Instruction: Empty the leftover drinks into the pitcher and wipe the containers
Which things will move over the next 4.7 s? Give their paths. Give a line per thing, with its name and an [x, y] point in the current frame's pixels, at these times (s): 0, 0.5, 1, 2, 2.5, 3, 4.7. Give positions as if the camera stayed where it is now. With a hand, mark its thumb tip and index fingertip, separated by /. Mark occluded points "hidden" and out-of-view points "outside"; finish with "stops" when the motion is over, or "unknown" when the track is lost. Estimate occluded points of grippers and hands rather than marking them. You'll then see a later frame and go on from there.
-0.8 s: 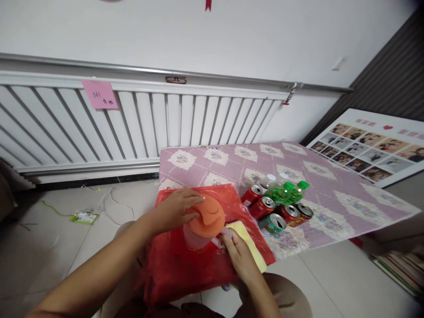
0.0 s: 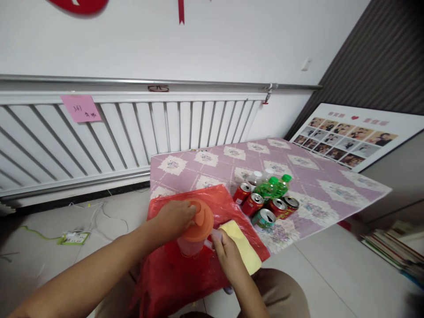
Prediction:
orange pitcher lid: [195, 221] [195, 221] [195, 222] [195, 223] [194, 222] [194, 221] [192, 200]
left hand: [193, 219]/[190, 218] [192, 220]/[197, 208] [195, 217]/[201, 213] [193, 225]/[196, 223] [195, 225]/[195, 220] [199, 219]/[195, 217] [199, 193]/[196, 200]

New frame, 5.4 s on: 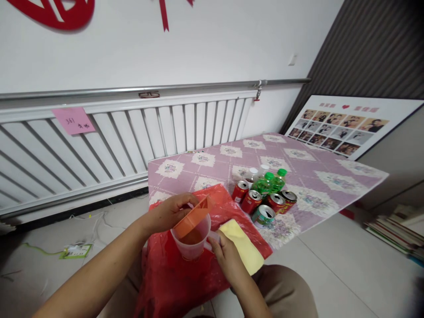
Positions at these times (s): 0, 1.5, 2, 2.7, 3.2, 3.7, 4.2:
orange pitcher lid: [193, 219] hidden [162, 210] [161, 218] stops
right hand: [209, 235]/[210, 245] [209, 234]/[212, 246] [208, 233]/[212, 247] [209, 237]/[208, 241] [257, 230]/[266, 221] [258, 216]/[274, 209] [260, 218]/[272, 211]

